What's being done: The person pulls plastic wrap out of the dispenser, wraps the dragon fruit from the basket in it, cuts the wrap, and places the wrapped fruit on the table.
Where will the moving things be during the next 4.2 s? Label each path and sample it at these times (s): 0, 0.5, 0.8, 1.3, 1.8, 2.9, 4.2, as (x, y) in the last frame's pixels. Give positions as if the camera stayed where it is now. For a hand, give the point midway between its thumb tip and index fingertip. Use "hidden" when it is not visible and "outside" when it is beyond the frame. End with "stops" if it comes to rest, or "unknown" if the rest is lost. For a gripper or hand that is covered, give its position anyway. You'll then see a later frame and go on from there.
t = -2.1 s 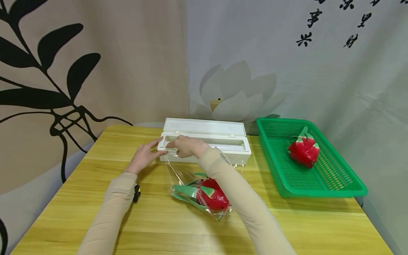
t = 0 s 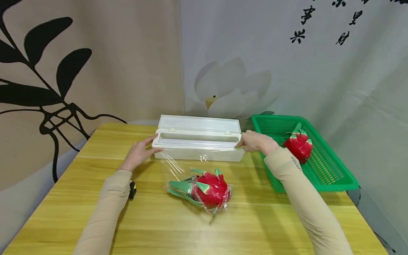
clear plastic wrap sheet: (200, 175) (200, 175) (201, 175) (201, 174) (201, 175) (202, 187) (205, 190)
left hand: (156, 141) (157, 141) (157, 141) (159, 146) (159, 148) (159, 170) (188, 201)
right hand: (235, 147) (238, 151) (234, 151) (235, 148) (237, 147) (237, 175) (224, 199)

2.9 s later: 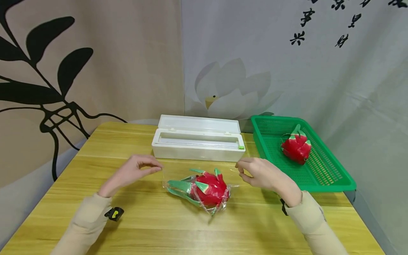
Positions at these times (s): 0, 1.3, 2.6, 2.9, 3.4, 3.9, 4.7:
left hand: (158, 169) (187, 200) (185, 181) (187, 183) (187, 192) (186, 185) (182, 182)
right hand: (236, 175) (223, 199) (222, 175) (225, 187) (227, 183) (225, 175) (222, 176)

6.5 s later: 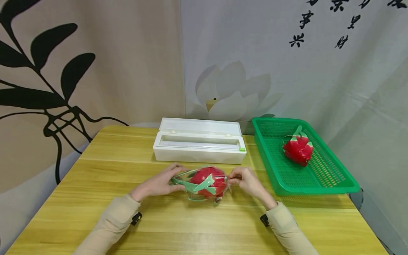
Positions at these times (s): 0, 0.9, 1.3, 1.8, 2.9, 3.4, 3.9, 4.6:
red dragon fruit with long green leaves: (203, 183) (206, 181) (205, 181) (195, 178) (133, 170) (112, 168) (110, 166) (108, 166)
clear plastic wrap sheet: (203, 183) (205, 181) (204, 181) (193, 178) (130, 171) (108, 169) (107, 167) (104, 168)
left hand: (185, 178) (221, 183) (223, 187) (211, 182) (151, 164) (130, 158) (131, 156) (164, 144)
right hand: (225, 182) (259, 152) (259, 155) (259, 156) (259, 156) (259, 156) (258, 152) (232, 149)

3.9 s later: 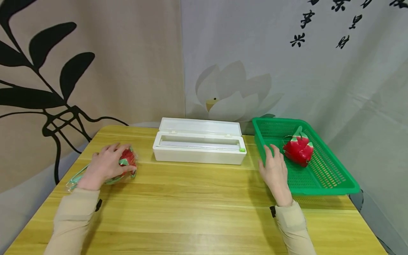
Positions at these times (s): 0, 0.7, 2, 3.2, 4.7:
clear plastic wrap sheet: hidden (200, 145) (201, 142) (202, 135) (203, 125)
left hand: (130, 156) (164, 144) (166, 141) (166, 126) (164, 112)
right hand: (258, 152) (232, 149) (228, 144) (230, 130) (234, 116)

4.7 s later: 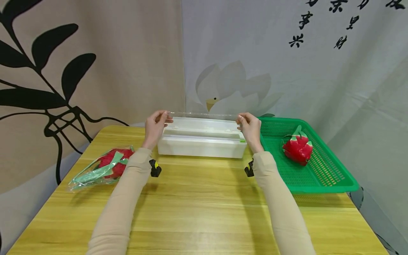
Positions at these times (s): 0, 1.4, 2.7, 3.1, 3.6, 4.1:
clear plastic wrap sheet: (203, 125) (205, 117) (206, 113) stops
left hand: (165, 112) (164, 101) (163, 91) (164, 89) (163, 85) (161, 82)
right hand: (234, 115) (238, 104) (242, 94) (243, 92) (245, 89) (247, 86)

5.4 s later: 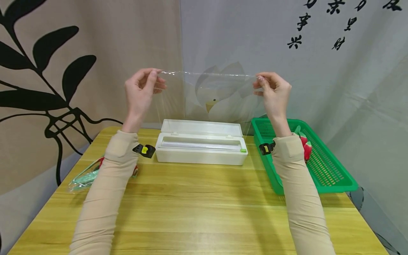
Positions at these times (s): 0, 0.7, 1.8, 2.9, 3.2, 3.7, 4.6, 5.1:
clear plastic wrap sheet: (206, 105) (206, 101) (206, 99) (205, 140) (203, 163) (200, 195) (200, 201) (201, 201)
left hand: (156, 72) (153, 65) (148, 58) (131, 131) (128, 170) (134, 223) (147, 252) outside
right hand: (252, 76) (256, 70) (261, 64) (280, 143) (279, 179) (266, 227) (248, 247) (252, 245)

